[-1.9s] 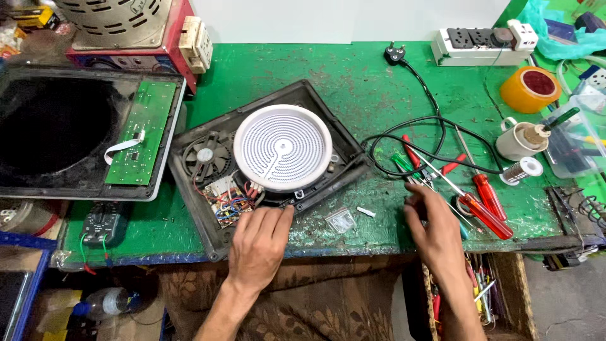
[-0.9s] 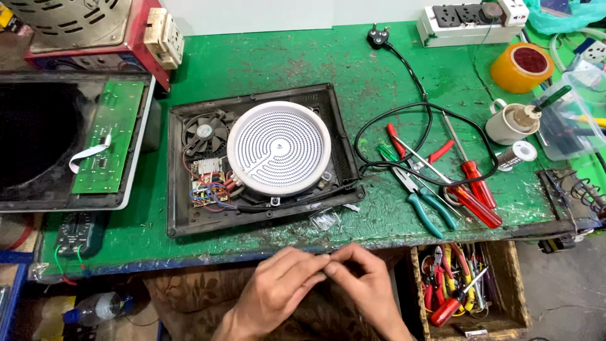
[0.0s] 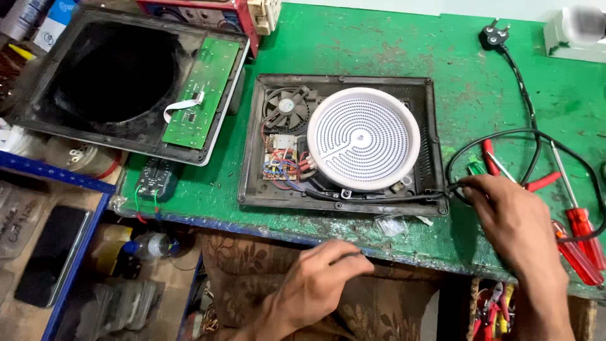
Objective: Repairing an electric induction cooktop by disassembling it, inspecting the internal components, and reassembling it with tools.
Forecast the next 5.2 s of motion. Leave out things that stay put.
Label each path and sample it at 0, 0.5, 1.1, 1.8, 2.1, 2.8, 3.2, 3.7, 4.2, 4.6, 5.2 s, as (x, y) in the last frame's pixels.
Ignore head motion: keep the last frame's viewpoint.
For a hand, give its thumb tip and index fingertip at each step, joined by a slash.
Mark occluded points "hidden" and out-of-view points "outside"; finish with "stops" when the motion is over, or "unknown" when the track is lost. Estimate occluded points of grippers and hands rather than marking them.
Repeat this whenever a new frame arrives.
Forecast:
black power cord with plug: (532, 134) (539, 141) (539, 142) (539, 146) (539, 151) (530, 160) (531, 158) (528, 162) stops
left hand: (346, 261)/(368, 266) (421, 214)/(428, 191) (414, 204)/(411, 196) (394, 192)/(405, 189) (404, 192)/(416, 189) (396, 194)/(411, 191) (406, 191)/(410, 195) (402, 196)/(407, 194) (357, 208)/(354, 184) (371, 207)/(370, 188) (355, 244)/(371, 234)
right hand: (467, 193)/(465, 185) (481, 190)/(467, 186) (460, 191)/(446, 175) (463, 215)/(452, 188) (458, 212)/(446, 187) (470, 216)/(454, 196) (472, 211)/(454, 196) (454, 218)/(443, 198) (420, 232)/(430, 204) (399, 213)/(400, 187) (439, 257)/(443, 240)

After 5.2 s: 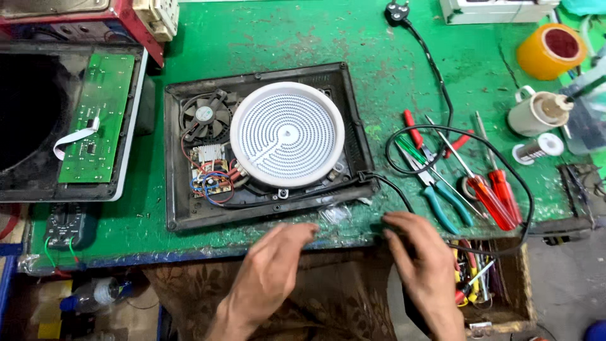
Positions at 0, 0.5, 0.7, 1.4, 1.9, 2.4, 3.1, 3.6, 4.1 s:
black cooktop base with white heating element: (270, 145) (270, 145) (270, 145) (270, 145) (268, 153) (265, 143) (266, 136) (262, 121) (269, 136)
small white ceramic spacer: (365, 200) (365, 200) (365, 200) (340, 202) (322, 203) hidden hidden hidden hidden
left hand: (300, 245)/(313, 233) (334, 261)/(333, 251) (364, 268)/(357, 278) (377, 220)/(378, 227) (326, 212)/(335, 208) (332, 196)/(334, 193) (320, 185)/(319, 183) stops
right hand: (385, 237)/(385, 219) (353, 270)/(345, 247) (367, 276)/(370, 270) (396, 244)/(394, 235) (371, 243)/(372, 237) (352, 206)/(349, 191) (341, 181)/(343, 170) unknown

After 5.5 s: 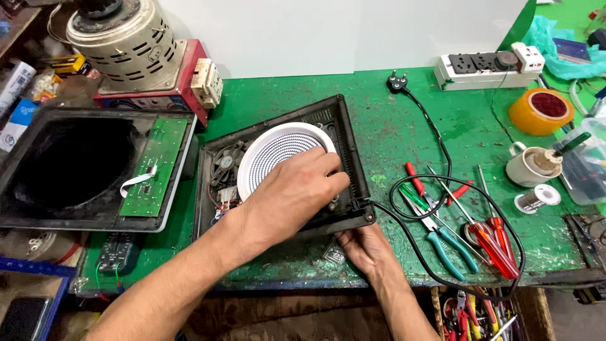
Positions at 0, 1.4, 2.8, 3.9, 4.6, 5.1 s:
black cooktop base with white heating element: (282, 172) (284, 174) (286, 174) (283, 176) (310, 136) (280, 138)
left hand: (332, 180)/(333, 186) (329, 186)/(323, 195) (334, 190)/(332, 195) (341, 180)/(338, 186) (325, 158)/(343, 154) (255, 170)/(286, 154)
right hand: (344, 209)/(340, 199) (345, 211)/(343, 199) (344, 209)/(342, 199) (344, 202)/(338, 192) (374, 157)/(356, 154) (311, 155)/(300, 154)

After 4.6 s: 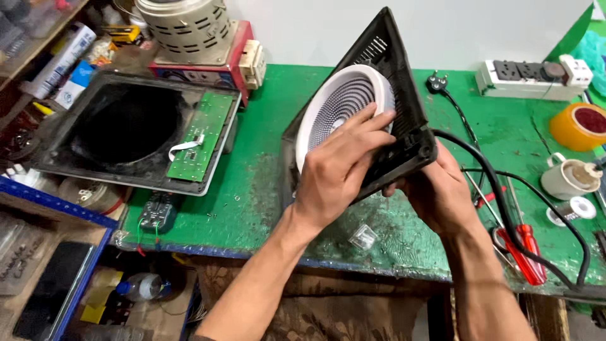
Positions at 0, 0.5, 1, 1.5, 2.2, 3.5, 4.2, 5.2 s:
black cooktop base with white heating element: (358, 123) (339, 118) (324, 103) (308, 112) (279, 109) (269, 107) (274, 107) (260, 109)
long red-handled screwdriver: (507, 237) (507, 237) (507, 237) (507, 237) (510, 238) (423, 166) (432, 147) (415, 156)
left hand: (377, 143)/(396, 140) (318, 144)/(346, 133) (334, 170)/(315, 111) (317, 168)/(298, 136) (293, 151)/(273, 137) (275, 144)/(258, 144) (220, 119)/(235, 83) (248, 112)/(238, 102)
right hand: (415, 152)/(396, 147) (363, 139)/(349, 138) (340, 137)/(346, 157) (335, 134)/(331, 152) (509, 255)/(529, 239) (449, 192)/(488, 175) (473, 158)/(491, 150) (418, 192)/(438, 149)

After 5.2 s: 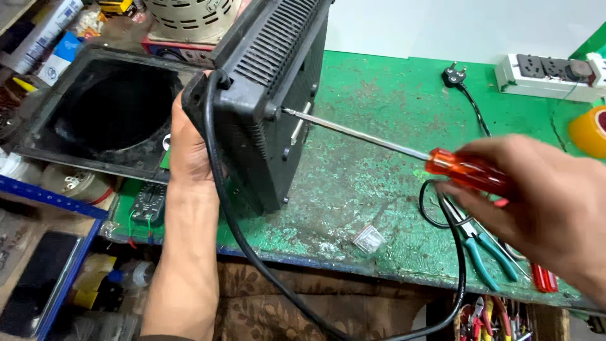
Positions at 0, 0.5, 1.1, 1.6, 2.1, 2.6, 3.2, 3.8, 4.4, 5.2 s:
black cooktop base with white heating element: (265, 99) (266, 101) (276, 103) (277, 105) (282, 109) (284, 113) (280, 116) (295, 113) (296, 119) (360, 157)
long red-handled screwdriver: (436, 160) (441, 159) (445, 165) (446, 167) (451, 181) (452, 187) (455, 201) (474, 197) (476, 192) (504, 253)
left hand: (252, 103)/(240, 90) (230, 90)/(228, 86) (243, 108)/(239, 98) (226, 99)/(227, 102) (217, 119)/(219, 114) (233, 107)/(217, 118) (238, 117)/(220, 123) (243, 118)/(232, 120) (244, 134)/(245, 138) outside/(311, 340)
right hand: (438, 201)/(464, 155) (441, 187)/(465, 150) (438, 179)/(460, 154) (444, 190)/(459, 166) (457, 210)/(458, 175) (474, 188)/(453, 209) (465, 226)/(466, 213) (477, 219)/(483, 198) (476, 213)/(504, 231) (482, 260)/(488, 263)

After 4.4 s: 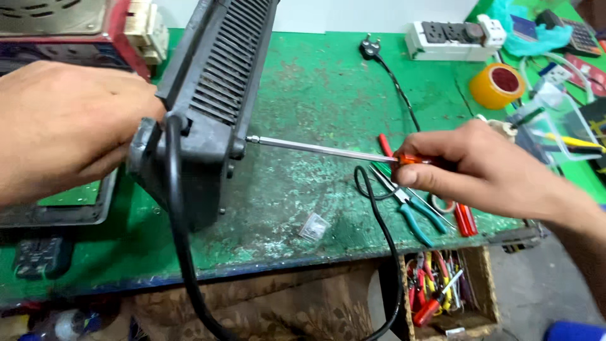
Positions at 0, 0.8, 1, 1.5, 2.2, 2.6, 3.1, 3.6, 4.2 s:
black cooktop base with white heating element: (204, 109) (286, 141) (293, 140) (307, 129) (286, 131) (292, 132) (308, 157) (299, 159) (299, 161)
long red-handled screwdriver: (398, 160) (418, 209) (419, 207) (425, 207) (416, 208) (412, 212) (396, 246) (378, 265) (390, 266)
pink-handled combination pliers: hidden hidden hidden hidden outside (271, 340) (272, 319) (125, 279) (243, 252)
left hand: (139, 137)/(143, 141) outside/(271, 339) outside (501, 289)/(510, 292) (367, 311)/(363, 301) (259, 338)/(258, 327) (265, 326)/(256, 317) (105, 288)/(79, 274) (243, 250)/(210, 234)
right hand: (401, 180)/(427, 191) (414, 220)/(419, 220) (417, 219)/(423, 220) (421, 220)/(424, 211) (414, 220)/(419, 218) (410, 227)/(408, 223) (396, 256)/(394, 252) (379, 274)/(371, 270) (378, 271)/(372, 268)

